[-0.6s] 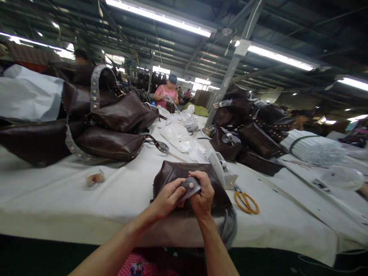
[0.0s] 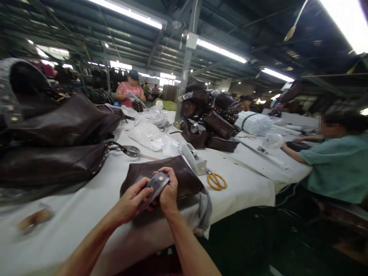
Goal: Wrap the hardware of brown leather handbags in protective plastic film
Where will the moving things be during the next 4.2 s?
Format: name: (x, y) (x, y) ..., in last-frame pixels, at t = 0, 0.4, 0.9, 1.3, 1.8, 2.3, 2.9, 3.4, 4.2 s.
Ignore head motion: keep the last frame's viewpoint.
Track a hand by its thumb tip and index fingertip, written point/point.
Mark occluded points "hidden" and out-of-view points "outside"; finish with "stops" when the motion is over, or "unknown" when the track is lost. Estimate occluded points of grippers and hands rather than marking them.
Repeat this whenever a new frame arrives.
brown leather handbag: (160, 181) (163, 185) (163, 185) (167, 182) (171, 178) (170, 195) (175, 177) (165, 197) (164, 196)
left hand: (155, 188)/(154, 189) (158, 196)/(161, 190) (162, 197)/(163, 195) (169, 190)/(167, 192) (180, 203)/(179, 203) (155, 135)/(155, 135) (177, 158)/(170, 159) (175, 162)/(169, 161) (171, 165)/(172, 163)
right hand: (160, 183)/(161, 174) (165, 188)/(164, 178) (181, 202)/(176, 181) (205, 211)/(211, 202) (215, 204)/(215, 208) (218, 153)/(218, 152) (199, 142)/(202, 143) (185, 152)/(187, 152) (184, 152)/(185, 154)

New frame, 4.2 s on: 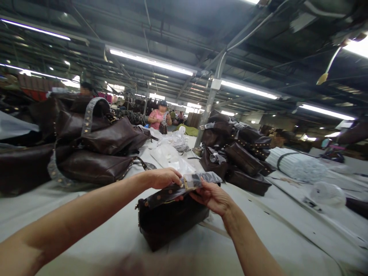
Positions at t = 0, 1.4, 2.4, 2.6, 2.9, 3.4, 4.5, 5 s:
brown leather handbag: (171, 216) (170, 216) (156, 209) (154, 206) (159, 211) (158, 211) (144, 197) (144, 197)
left hand: (183, 187)/(184, 185) (187, 178)/(183, 182) (179, 172)/(176, 174) (176, 174)/(173, 175) (179, 180)/(176, 181) (179, 179)/(176, 180) (165, 171)/(163, 172) (165, 171)/(163, 173)
right hand: (197, 178)/(198, 179) (182, 182)/(186, 186) (177, 202)/(177, 196) (182, 196)/(180, 192) (177, 191)/(174, 175) (185, 189)/(180, 172) (203, 202)/(201, 204) (205, 200)/(201, 202)

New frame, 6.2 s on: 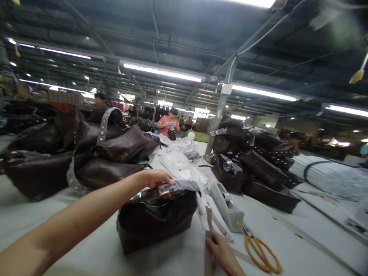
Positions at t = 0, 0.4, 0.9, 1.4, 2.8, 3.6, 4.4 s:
brown leather handbag: (156, 219) (154, 221) (155, 220) (156, 219) (151, 224) (157, 223) (156, 221)
paper strip: (209, 234) (190, 224) (184, 221) (183, 218) (177, 204) (177, 208) (179, 180)
left hand: (176, 185)/(173, 185) (176, 185)/(173, 186) (176, 186)/(173, 186) (177, 186)/(175, 186) (178, 184)/(176, 186) (181, 189)/(181, 187) (180, 185)/(177, 186)
right hand: (207, 241)/(205, 239) (192, 232)/(193, 248) (183, 223)/(185, 236) (183, 220)/(184, 233) (173, 191)/(173, 194) (190, 183)/(188, 180) (177, 216)/(171, 208)

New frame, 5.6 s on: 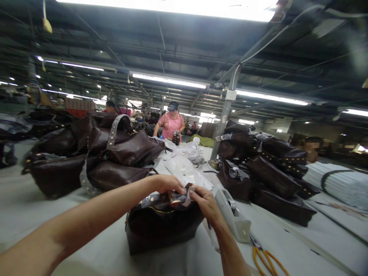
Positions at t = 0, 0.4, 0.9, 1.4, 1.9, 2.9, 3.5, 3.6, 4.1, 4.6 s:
paper strip: (188, 189) (188, 191) (187, 191) (185, 192) (187, 191) (184, 182) (187, 187) stops
right hand: (190, 191)/(186, 192) (188, 194)/(184, 195) (189, 194)/(185, 195) (190, 196)/(185, 195) (191, 194)/(186, 194) (188, 208)/(186, 198) (186, 192)/(184, 194) (186, 191)/(185, 193) stops

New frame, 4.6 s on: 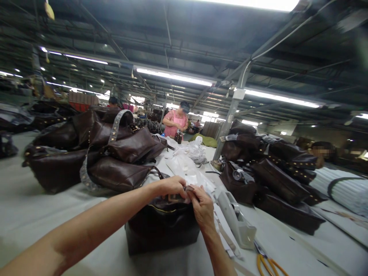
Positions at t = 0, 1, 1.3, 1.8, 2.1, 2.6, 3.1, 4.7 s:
brown leather handbag: (162, 224) (164, 222) (164, 222) (165, 221) (164, 221) (164, 220) (163, 220) (163, 215)
left hand: (185, 199)/(185, 195) (185, 193)/(184, 194) (184, 192)/(184, 194) (183, 192)/(183, 195) (183, 193)/(184, 196) (181, 190)/(183, 193) (181, 191)/(181, 192) (187, 193)/(185, 190)
right hand: (189, 191)/(185, 189) (188, 187)/(186, 189) (188, 186)/(185, 188) (190, 189)/(183, 189) (190, 193)/(183, 193) (185, 202)/(184, 190) (187, 197)/(180, 195) (245, 202)/(248, 201)

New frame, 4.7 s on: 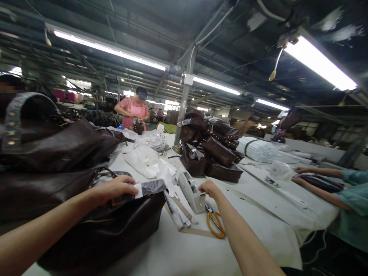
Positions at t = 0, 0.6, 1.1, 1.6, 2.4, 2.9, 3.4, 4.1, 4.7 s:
brown leather handbag: (106, 230) (113, 234) (105, 245) (104, 245) (105, 244) (106, 247) (107, 244) (102, 252) (100, 250)
paper strip: (138, 191) (141, 191) (140, 195) (139, 192) (140, 192) (142, 191) (141, 192) (143, 199) (142, 195)
piece of clear tape: (201, 192) (202, 201) (139, 202) (139, 198) (138, 198) (141, 197) hidden hidden hidden
left hand: (137, 191)/(138, 188) (137, 193)/(137, 190) (139, 198)/(138, 196) (137, 197)/(138, 196) (142, 189)/(139, 192) (143, 189)/(140, 192) (141, 190)/(138, 192) (145, 192)/(142, 200) (142, 192)/(144, 195)
right hand: (197, 178)/(199, 176) (202, 200)/(202, 205) (140, 201)/(144, 206) (138, 198)/(143, 209) (134, 201)/(143, 200) (136, 201)/(143, 209) (149, 208)/(154, 207) (146, 205)/(153, 217) (146, 200)/(153, 212)

